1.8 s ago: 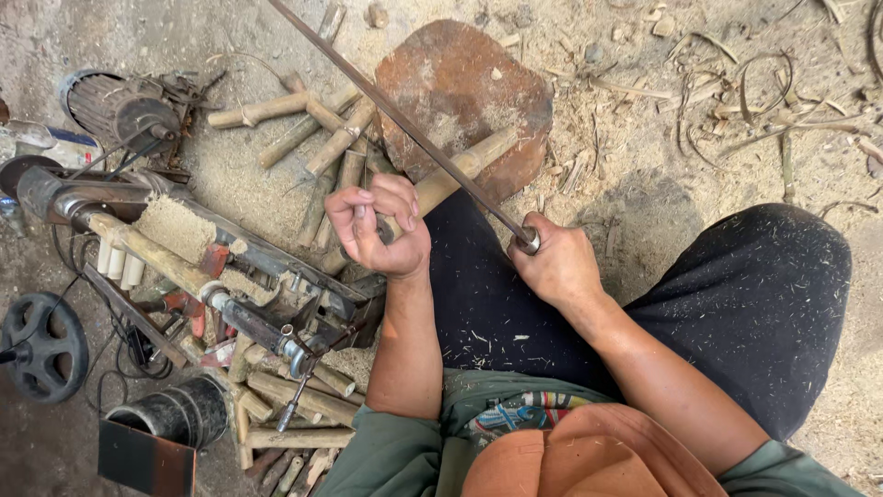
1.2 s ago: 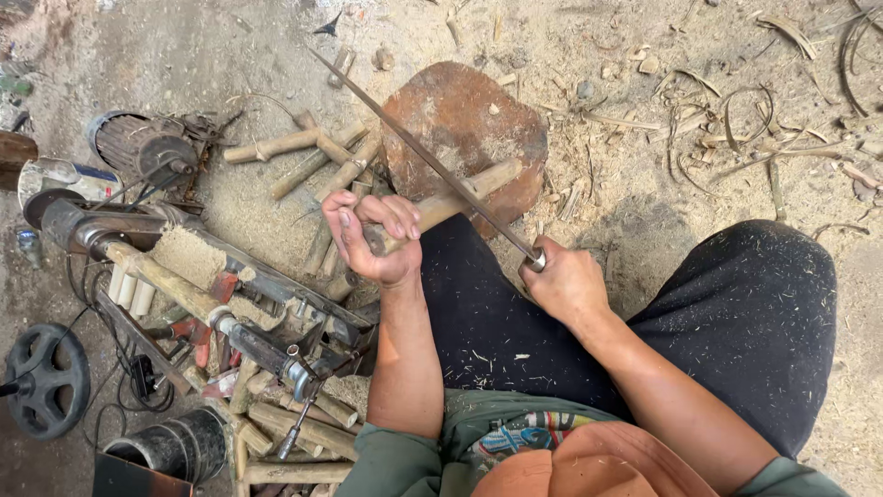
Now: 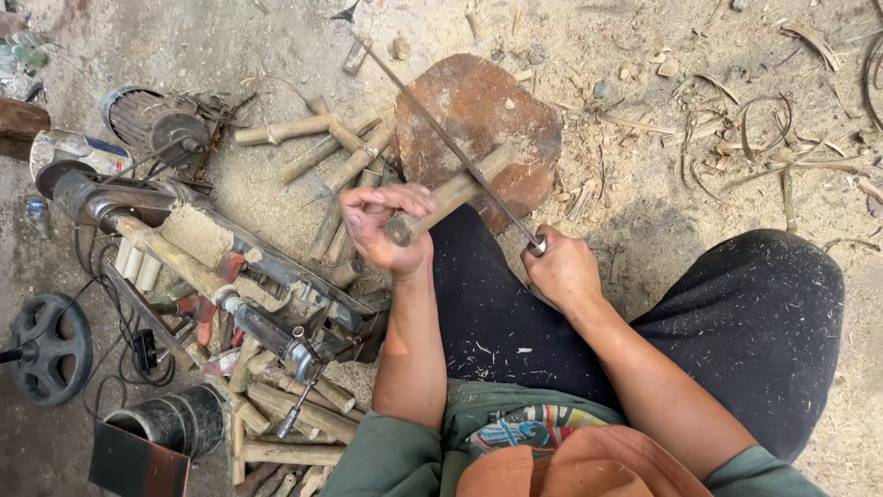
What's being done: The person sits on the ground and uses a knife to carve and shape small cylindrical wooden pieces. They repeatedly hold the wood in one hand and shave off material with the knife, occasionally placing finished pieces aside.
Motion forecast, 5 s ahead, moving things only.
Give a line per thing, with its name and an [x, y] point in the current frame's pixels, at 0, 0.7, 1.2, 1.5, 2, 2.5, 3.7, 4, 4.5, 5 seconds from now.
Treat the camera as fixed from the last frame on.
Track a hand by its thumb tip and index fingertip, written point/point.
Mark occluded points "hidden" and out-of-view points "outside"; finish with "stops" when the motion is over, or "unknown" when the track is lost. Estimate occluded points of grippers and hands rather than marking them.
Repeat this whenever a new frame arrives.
machete with wooden handle: [453, 146] [433, 147] [487, 136] [438, 135] [497, 138] [532, 142] [508, 148] [501, 151] stops
short wooden stick: [450, 195] [454, 193] [457, 200] [461, 194] [465, 196] [450, 200] [266, 449] [290, 479] stops
thick knotted wooden stick with a hole in its end: [341, 275] [341, 275] [341, 275] [341, 275] [341, 275] [341, 275] [341, 275] [341, 275] [361, 259] [350, 175]
left hand: [356, 211]/[378, 198] [376, 221]/[395, 213] [378, 226]/[399, 216] [393, 234]/[406, 214] [388, 220]/[408, 213] [369, 224]/[395, 211] [184, 353]/[158, 356] [363, 220]/[386, 201] [349, 257]/[364, 241] [393, 196]/[406, 197]
right hand: [532, 254]/[537, 255] [529, 262]/[537, 260] [544, 246]/[550, 247] [531, 259]/[540, 259] [544, 242]/[550, 244] [557, 226]/[568, 229] [545, 235]/[551, 234] [538, 238]/[543, 237] [540, 240]/[550, 237] [543, 244]/[549, 243]

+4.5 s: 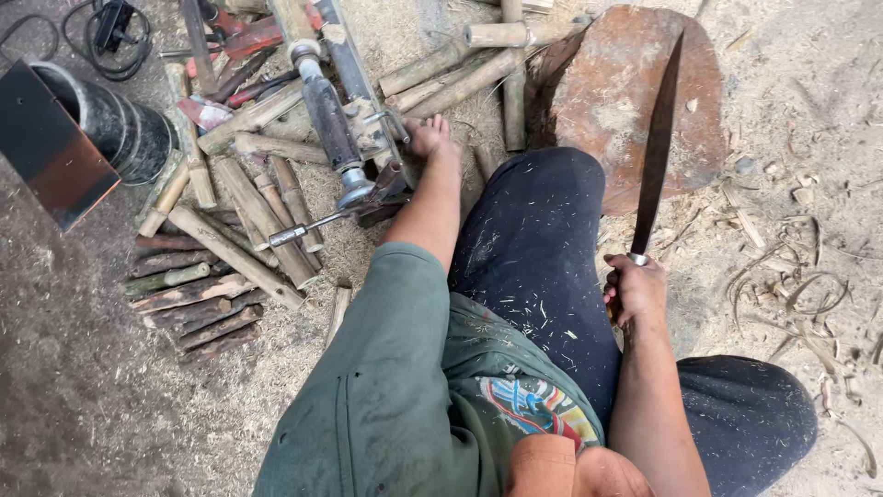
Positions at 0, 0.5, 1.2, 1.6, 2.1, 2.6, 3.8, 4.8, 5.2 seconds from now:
machete with wooden handle: [657, 159] [653, 165] [779, 191] [788, 174] [800, 179] [713, 126] [708, 152] [760, 138] [740, 119]
thick knotted wooden stick with a hole in its end: [411, 130] [548, 53] [769, 115] [812, 75] [742, 160] [794, 171] [773, 185] [776, 192] [762, 192]
left hand: [400, 116]/[423, 114] [546, 111]/[546, 121] [707, 83]/[726, 16] [737, 154]/[723, 83] [711, 119]/[706, 93] [766, 125]/[748, 110] [733, 157]/[712, 142] [742, 194]/[731, 168] [723, 189]/[707, 165]
right hand: [610, 259]/[620, 263] [610, 264]/[614, 267] [676, 262]/[675, 261] [675, 255]/[677, 259] [697, 265]/[704, 265] [642, 259]/[641, 263] [632, 250]/[629, 263] [669, 251]/[667, 261] [648, 256]/[646, 259]

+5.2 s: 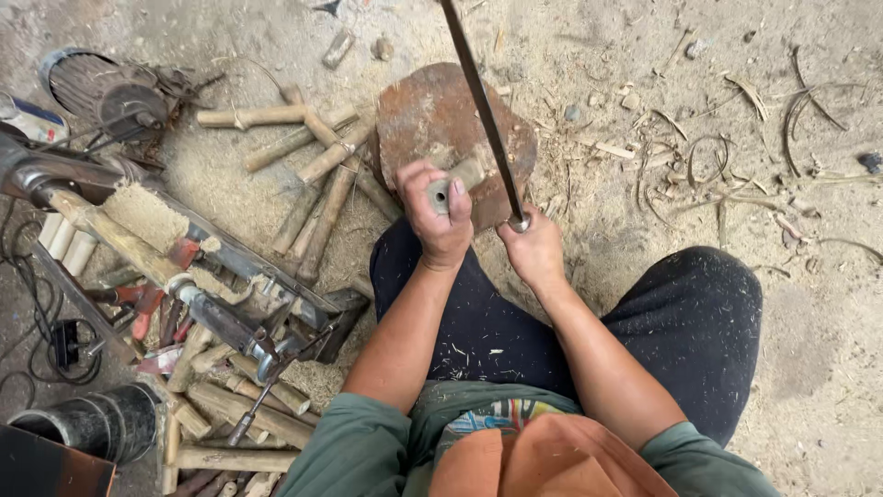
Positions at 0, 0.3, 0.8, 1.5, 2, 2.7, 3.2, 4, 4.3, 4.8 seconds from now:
machete with wooden handle: [483, 110] [475, 127] [470, 136] [480, 144] [484, 148] [503, 143] [490, 122] [505, 137] [470, 134] [490, 147]
left hand: [459, 185]/[441, 176] [455, 173]/[438, 167] [459, 173]/[440, 165] [470, 185]/[451, 177] [469, 182]/[452, 175] [448, 175]/[437, 170] [422, 176]/[430, 172] [427, 180]/[443, 188] [434, 182]/[449, 186] [427, 181]/[443, 187]

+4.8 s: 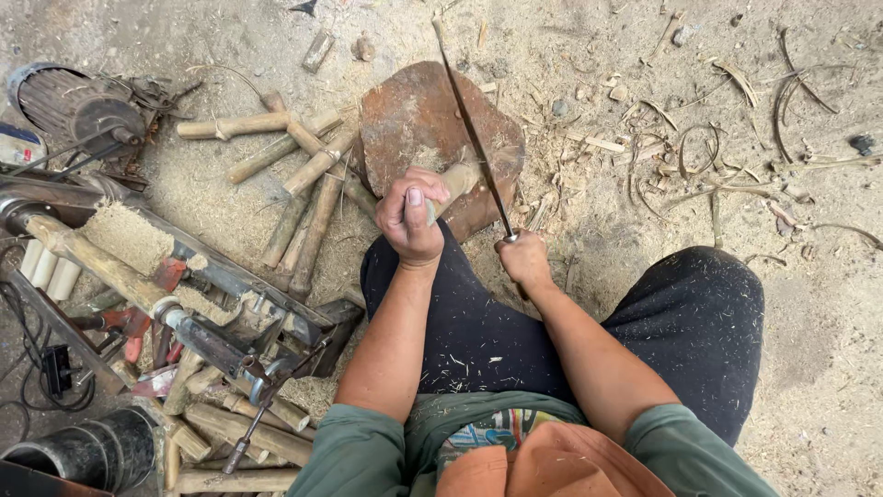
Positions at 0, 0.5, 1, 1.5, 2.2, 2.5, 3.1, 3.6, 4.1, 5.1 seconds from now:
machete with wooden handle: [476, 145] [461, 130] [480, 143] [490, 144] [455, 140] [482, 115] [447, 129] [473, 141] [477, 138] [455, 140]
thick knotted wooden stick with a hole in its end: [447, 189] [446, 191] [446, 188] [452, 191] [436, 195] [435, 195] [434, 203] [431, 197] [423, 184] [439, 197]
left hand: [415, 190]/[432, 195] [426, 195]/[440, 208] [418, 199]/[434, 211] [434, 203]/[440, 214] [370, 198]/[425, 209] [367, 202]/[423, 216] [381, 205]/[428, 224] [361, 195]/[421, 221] [345, 184]/[395, 180] [372, 190]/[429, 209]
right hand: [505, 247]/[503, 253] [498, 241]/[504, 249] [506, 239]/[511, 242] [514, 239]/[514, 242] [495, 237]/[502, 240] [499, 229]/[500, 228] [497, 242]/[496, 243] [496, 238]/[497, 247] [496, 234]/[498, 234] [494, 239]/[500, 243]

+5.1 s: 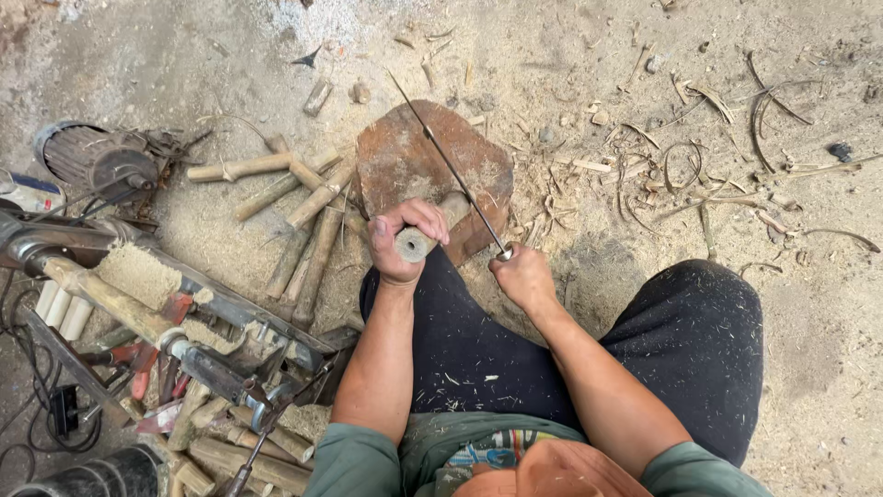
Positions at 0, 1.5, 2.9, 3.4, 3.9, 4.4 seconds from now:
machete with wooden handle: [453, 171] [466, 146] [452, 159] [484, 177] [437, 154] [438, 167]
thick knotted wooden stick with a hole in its end: [436, 222] [445, 226] [441, 235] [411, 211] [427, 214] [423, 217]
left hand: [374, 218]/[427, 234] [361, 221]/[425, 235] [376, 219]/[428, 251] [328, 224]/[357, 204] [353, 206]/[403, 210] [348, 208]/[401, 215]

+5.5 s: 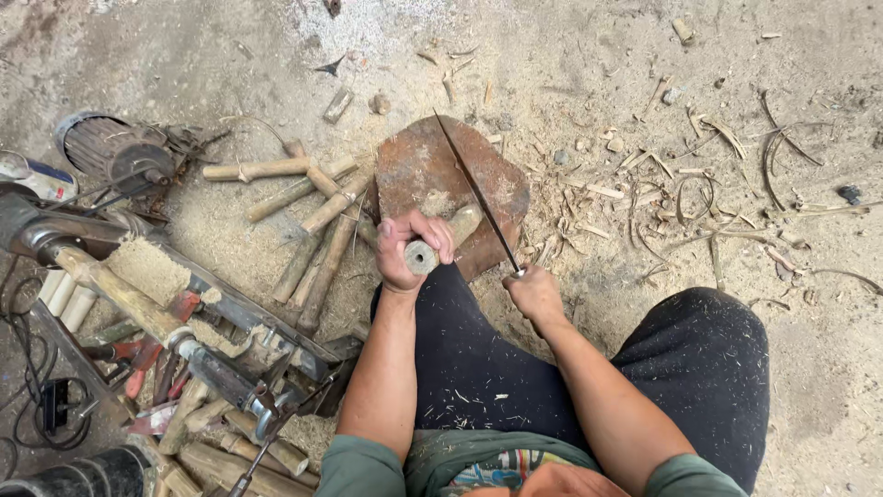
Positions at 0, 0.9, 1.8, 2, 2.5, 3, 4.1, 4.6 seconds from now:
machete with wooden handle: [481, 200] [462, 178] [452, 191] [470, 191] [487, 190] [469, 210] [523, 174] [503, 189]
thick knotted wooden stick with a hole in its end: [446, 236] [458, 241] [448, 249] [461, 254] [452, 249] [438, 255] [175, 423] [175, 423]
left hand: [381, 219]/[429, 246] [431, 238]/[458, 267] [415, 240]/[451, 272] [440, 254]/[466, 280] [411, 252]/[448, 279] [362, 251]/[415, 275] [556, 322]/[552, 293] [316, 199]/[312, 213]
right hand: [505, 277]/[511, 283] [509, 276]/[513, 278] [499, 283]/[501, 281] [494, 290]/[500, 293] [501, 280]/[502, 285] [498, 294]/[504, 303] [521, 252]/[526, 261] [495, 278]/[506, 277]

